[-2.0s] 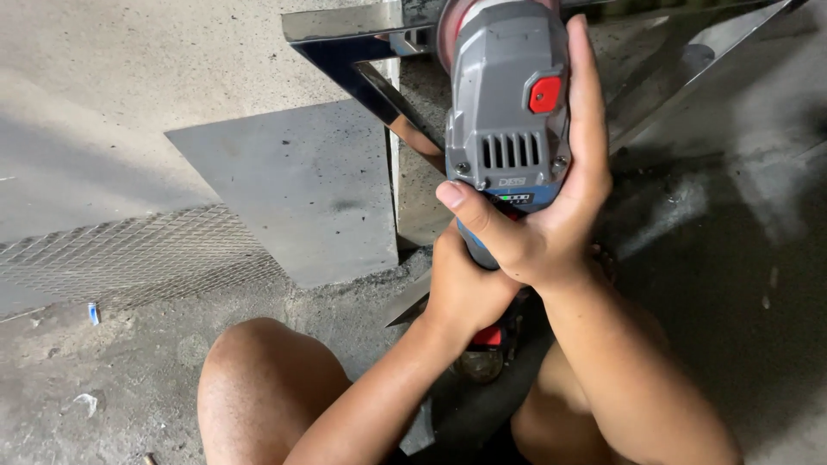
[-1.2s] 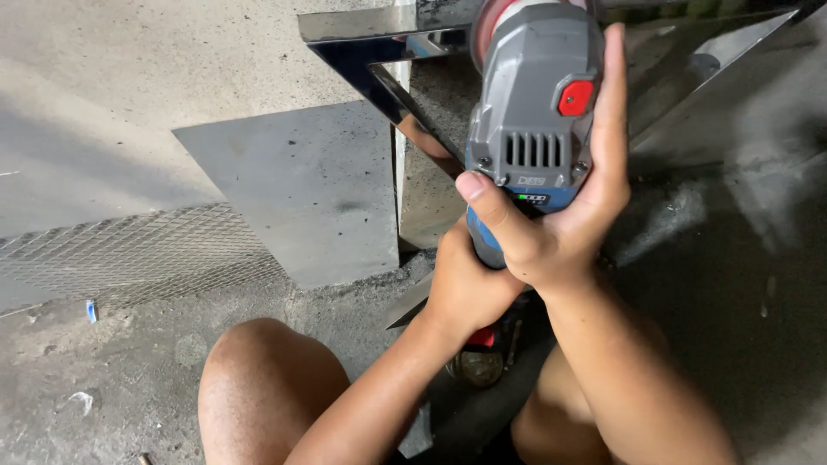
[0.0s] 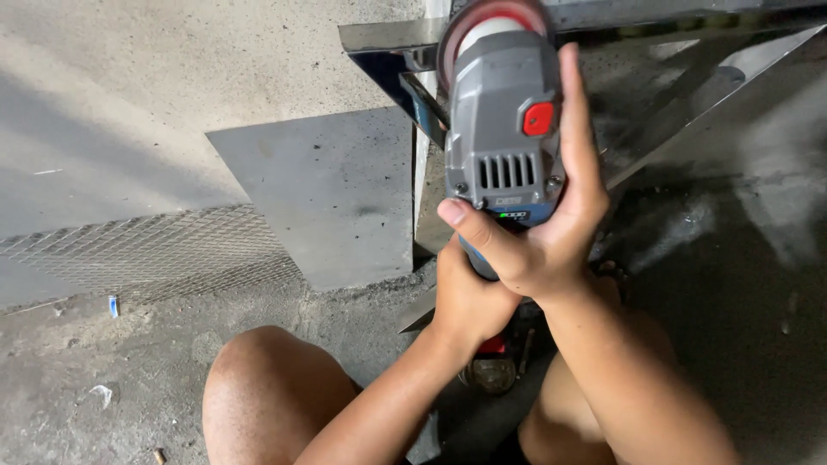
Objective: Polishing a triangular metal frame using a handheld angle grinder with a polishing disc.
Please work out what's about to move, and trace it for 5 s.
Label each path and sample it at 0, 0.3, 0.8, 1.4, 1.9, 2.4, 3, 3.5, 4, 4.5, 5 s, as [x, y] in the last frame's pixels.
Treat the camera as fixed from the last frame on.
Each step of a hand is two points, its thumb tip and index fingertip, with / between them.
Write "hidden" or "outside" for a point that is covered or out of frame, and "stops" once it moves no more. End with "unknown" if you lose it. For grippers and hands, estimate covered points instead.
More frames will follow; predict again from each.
gray and blue cordless angle grinder: [504, 178] [518, 182] [622, 165] [627, 161] [625, 166] [650, 162] [648, 161] [639, 163] [637, 165] [633, 166] [643, 165]
left hand: [526, 264]/[515, 229] [539, 263]/[526, 233] [571, 273]/[548, 239] [587, 270]/[567, 233] [587, 273]/[569, 239] [592, 274]/[574, 236] [589, 268]/[567, 228] [595, 273]/[576, 234] [597, 273]/[580, 238] [599, 277]/[582, 243] [594, 276]/[574, 239]
right hand: [455, 206]/[571, 62] [472, 211]/[581, 62] [581, 177]/[720, 68] [587, 179]/[723, 54] [581, 180]/[731, 60] [600, 168]/[783, 62] [602, 169]/[768, 57] [589, 173]/[755, 52] [589, 178]/[756, 53] [585, 177]/[753, 56] [592, 171]/[762, 66]

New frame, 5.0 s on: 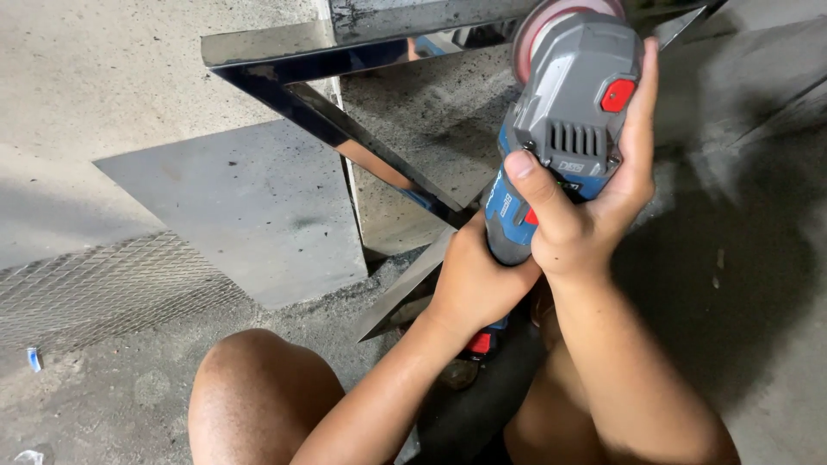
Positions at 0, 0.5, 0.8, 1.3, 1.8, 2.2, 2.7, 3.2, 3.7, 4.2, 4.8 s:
gray and blue cordless angle grinder: [566, 151] [560, 151] [575, 145] [553, 142] [541, 155] [549, 154] [569, 150] [578, 142] [578, 149] [560, 156] [549, 160]
left hand: [538, 260]/[517, 227] [542, 260]/[519, 227] [542, 260]/[515, 226] [532, 255]/[508, 218] [527, 259]/[507, 232] [528, 258]/[510, 225] [541, 254]/[521, 216] [544, 255]/[519, 220] [546, 256]/[525, 217] [553, 256]/[535, 225] [542, 254]/[527, 219]
right hand: [519, 161]/[648, 53] [521, 167]/[639, 47] [533, 156]/[657, 47] [516, 158]/[628, 73] [503, 171]/[606, 94] [514, 173]/[603, 112] [539, 166]/[640, 77] [550, 152]/[642, 93] [551, 164]/[642, 88] [534, 180]/[619, 84] [515, 177]/[613, 91]

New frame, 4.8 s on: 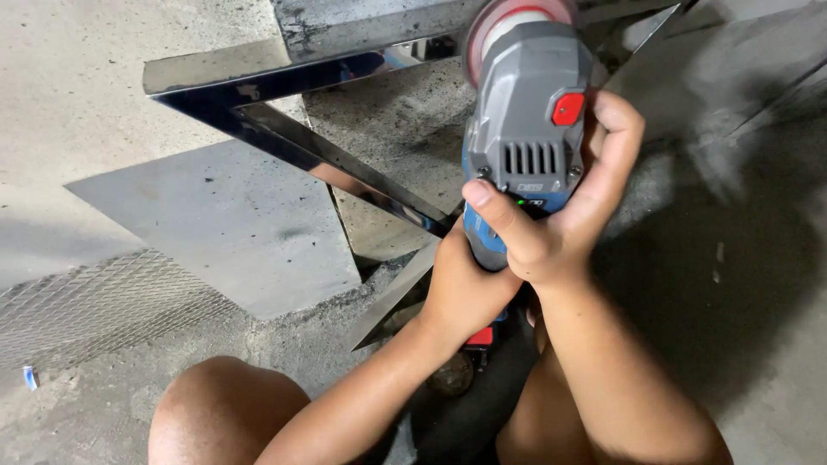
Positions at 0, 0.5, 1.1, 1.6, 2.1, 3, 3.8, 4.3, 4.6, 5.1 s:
gray and blue cordless angle grinder: [525, 168] [566, 155] [513, 171] [530, 167] [561, 152] [464, 162] [414, 172] [387, 263] [368, 264] [467, 175]
left hand: [525, 261]/[510, 225] [529, 260]/[502, 227] [514, 260]/[497, 228] [523, 259]/[506, 224] [529, 258]/[504, 213] [489, 248]/[472, 220] [494, 210]/[480, 160] [425, 200]/[419, 170] [405, 229]/[398, 199] [392, 244]/[387, 215]
right hand: [486, 188]/[578, 99] [529, 163]/[615, 96] [472, 196]/[563, 95] [489, 189]/[583, 91] [521, 166]/[611, 90] [419, 186]/[498, 76] [387, 210]/[449, 75] [364, 298]/[428, 196] [337, 285]/[406, 175] [397, 196]/[510, 63]

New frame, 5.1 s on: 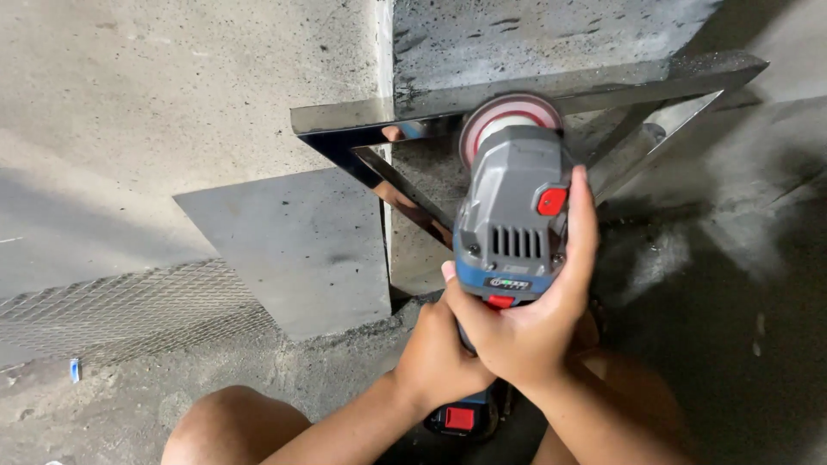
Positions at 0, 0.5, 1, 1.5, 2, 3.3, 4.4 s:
gray and blue cordless angle grinder: [513, 243] [495, 243] [521, 233] [504, 238] [490, 237] [510, 248] [531, 241]
left hand: [429, 289]/[426, 260] [423, 294]/[422, 266] [479, 306]/[474, 262] [495, 329]/[490, 279] [486, 327]/[479, 280] [487, 354]/[478, 304] [496, 349]/[483, 299]
right hand: [456, 273]/[576, 182] [440, 273]/[550, 185] [461, 256]/[583, 178] [445, 264]/[564, 176] [431, 260]/[548, 181] [445, 269]/[571, 200] [458, 263]/[590, 195]

